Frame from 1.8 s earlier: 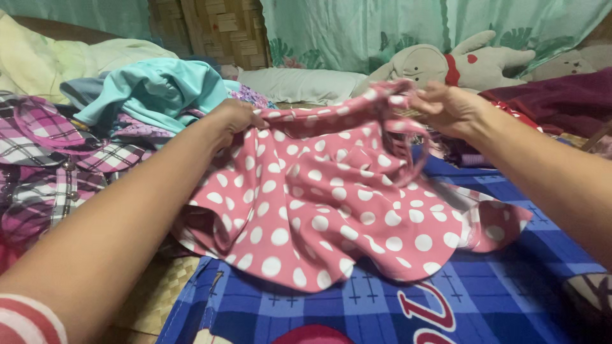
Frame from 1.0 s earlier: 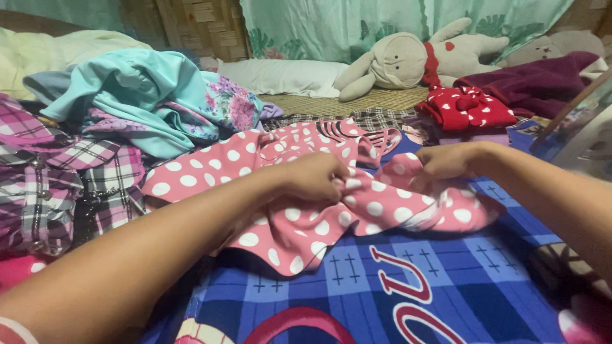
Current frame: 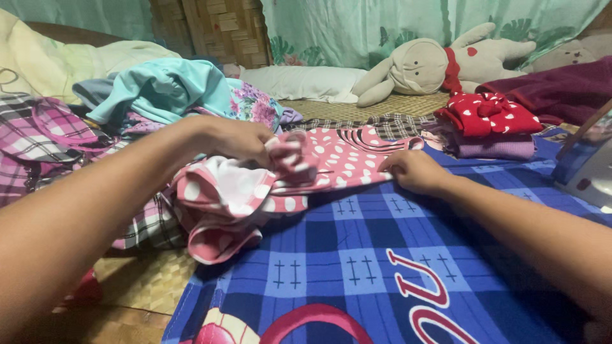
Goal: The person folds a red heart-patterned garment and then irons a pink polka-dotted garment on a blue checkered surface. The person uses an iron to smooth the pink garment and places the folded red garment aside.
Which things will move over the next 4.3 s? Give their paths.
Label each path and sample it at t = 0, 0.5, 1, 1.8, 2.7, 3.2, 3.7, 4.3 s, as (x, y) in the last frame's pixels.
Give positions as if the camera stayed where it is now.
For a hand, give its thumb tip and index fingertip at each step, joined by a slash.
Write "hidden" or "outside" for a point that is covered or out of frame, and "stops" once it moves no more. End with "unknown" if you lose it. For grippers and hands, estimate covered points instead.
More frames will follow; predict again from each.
pink polka-dot dress: (292, 177) (298, 179) (309, 210) (315, 200) (305, 201) (305, 197) (318, 179) (307, 189)
left hand: (271, 174)/(264, 171) (292, 151)/(312, 136) (257, 216)/(247, 216) (249, 207)/(277, 201) (286, 150)/(282, 156) (278, 147)/(270, 153) (370, 179)/(365, 162) (308, 184)/(310, 155)
right hand: (397, 176)/(383, 168) (406, 177)/(401, 168) (436, 208)/(430, 208) (432, 227)/(436, 227) (423, 154)/(428, 156) (444, 148)/(441, 144) (367, 175)/(363, 159) (416, 171)/(417, 154)

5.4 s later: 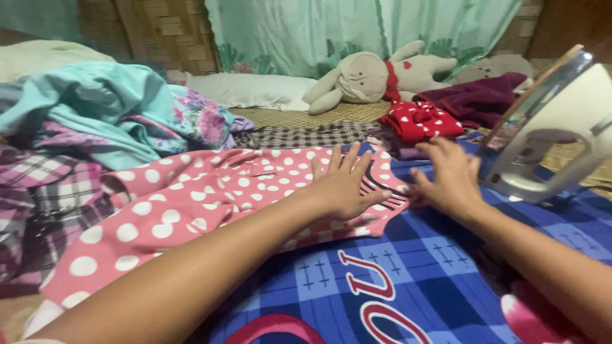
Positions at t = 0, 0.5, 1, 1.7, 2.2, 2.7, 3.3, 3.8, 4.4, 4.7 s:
white clothes iron: (547, 129) (547, 129) (544, 128) (469, 141) (451, 163) (446, 163) (447, 163) (435, 157) (362, 164) (367, 158)
left hand: (390, 199)/(369, 150) (436, 207)/(420, 158) (419, 218)/(407, 171) (419, 190)/(405, 130) (422, 146)/(418, 112) (430, 145)/(428, 124) (422, 156)/(430, 126) (336, 195)/(317, 150) (309, 215)/(278, 172) (308, 216)/(280, 173)
right hand: (413, 174)/(420, 146) (544, 176)/(570, 174) (546, 162)/(566, 162) (471, 146)/(486, 135) (441, 158)/(451, 134) (444, 166)/(454, 145) (435, 164)/(444, 143) (421, 137)/(439, 122) (339, 136)/(347, 117) (344, 132)/(352, 118)

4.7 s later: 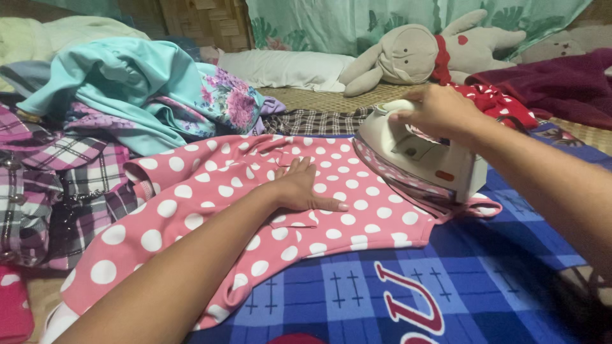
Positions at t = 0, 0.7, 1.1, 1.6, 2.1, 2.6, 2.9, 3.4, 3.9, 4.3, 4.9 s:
white clothes iron: (419, 153) (433, 155) (447, 161) (437, 159) (423, 155) (462, 167) (446, 164) (444, 160) (427, 157) (409, 150) (390, 144)
left hand: (342, 215)/(311, 163) (342, 214)/(312, 163) (341, 213)/(312, 165) (342, 213)/(313, 163) (345, 216)/(316, 166) (345, 214)/(317, 166) (344, 213)/(316, 165) (345, 214)/(316, 166) (344, 214)/(315, 166) (342, 217)/(328, 170) (287, 143)/(278, 142)
right hand: (390, 120)/(399, 102) (409, 111)/(416, 120) (419, 116)/(421, 123) (412, 122)/(424, 127) (393, 114)/(399, 124) (427, 125)/(435, 114) (419, 130)/(419, 116) (409, 127)/(422, 111) (397, 127)/(403, 107) (375, 122)/(388, 103) (363, 122)/(371, 98)

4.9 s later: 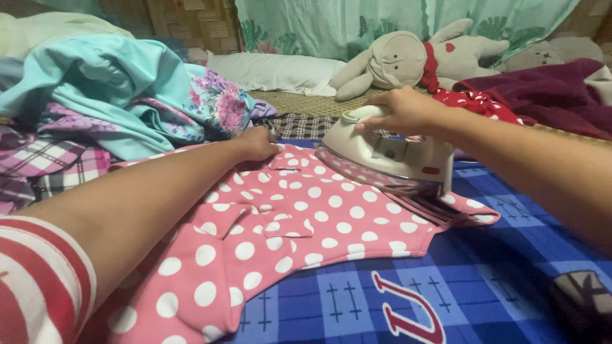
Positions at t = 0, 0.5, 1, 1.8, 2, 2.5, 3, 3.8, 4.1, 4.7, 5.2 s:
white clothes iron: (387, 153) (381, 153) (373, 151) (363, 152) (362, 151) (357, 149) (385, 151) (403, 161) (407, 157) (410, 169) (412, 173)
left hand: (282, 150)/(273, 149) (285, 151)/(274, 156) (294, 160)/(292, 154) (299, 199)/(277, 160) (300, 197)/(277, 158) (300, 198)/(275, 160) (299, 200)/(285, 165) (298, 200)/(289, 166) (318, 217)/(302, 188) (312, 233)/(287, 183) (310, 236)/(291, 186)
right hand: (360, 131)/(368, 107) (353, 130)/(358, 108) (341, 129)/(345, 104) (333, 132)/(340, 114) (336, 135)/(337, 119) (327, 128)/(337, 111) (352, 126)/(364, 106) (367, 133)/(385, 118) (369, 133)/(391, 115) (385, 151)/(383, 122) (384, 150)/(396, 130)

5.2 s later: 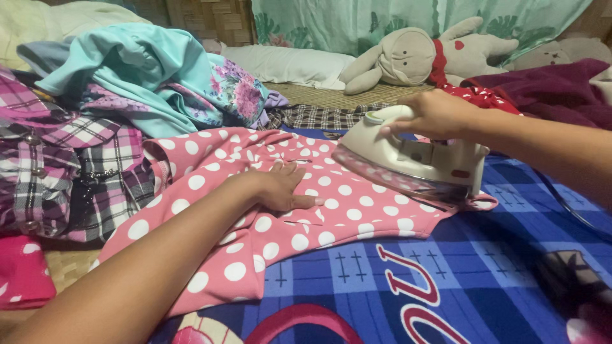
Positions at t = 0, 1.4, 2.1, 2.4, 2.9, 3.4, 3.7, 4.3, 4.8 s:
white clothes iron: (413, 155) (387, 164) (385, 167) (391, 168) (398, 170) (418, 180) (421, 190) (415, 191) (415, 198)
left hand: (321, 207)/(304, 166) (313, 228)/(287, 169) (295, 225)/(281, 174) (301, 199)/(284, 176) (299, 210)/(282, 179) (297, 213)/(286, 173) stops
right hand: (389, 133)/(401, 117) (371, 153)/(370, 129) (366, 157)/(365, 137) (366, 151)/(370, 134) (367, 151)/(382, 133) (385, 160)/(394, 138) (401, 179)/(397, 157) (403, 186)/(396, 159) (409, 193)/(395, 161)

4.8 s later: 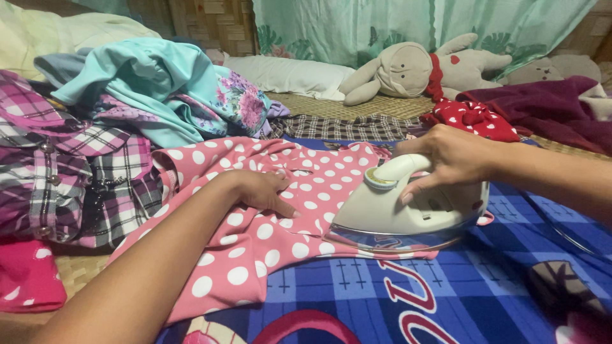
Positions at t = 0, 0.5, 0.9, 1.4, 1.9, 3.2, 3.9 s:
white clothes iron: (411, 205) (411, 195) (414, 197) (415, 196) (415, 193) (402, 180) (381, 180)
right hand: (406, 201)/(392, 170) (393, 182)/(394, 159) (394, 180)/(394, 158) (398, 181)/(395, 159) (396, 166)/(399, 145) (372, 153)/(390, 145) (358, 164)/(365, 149)

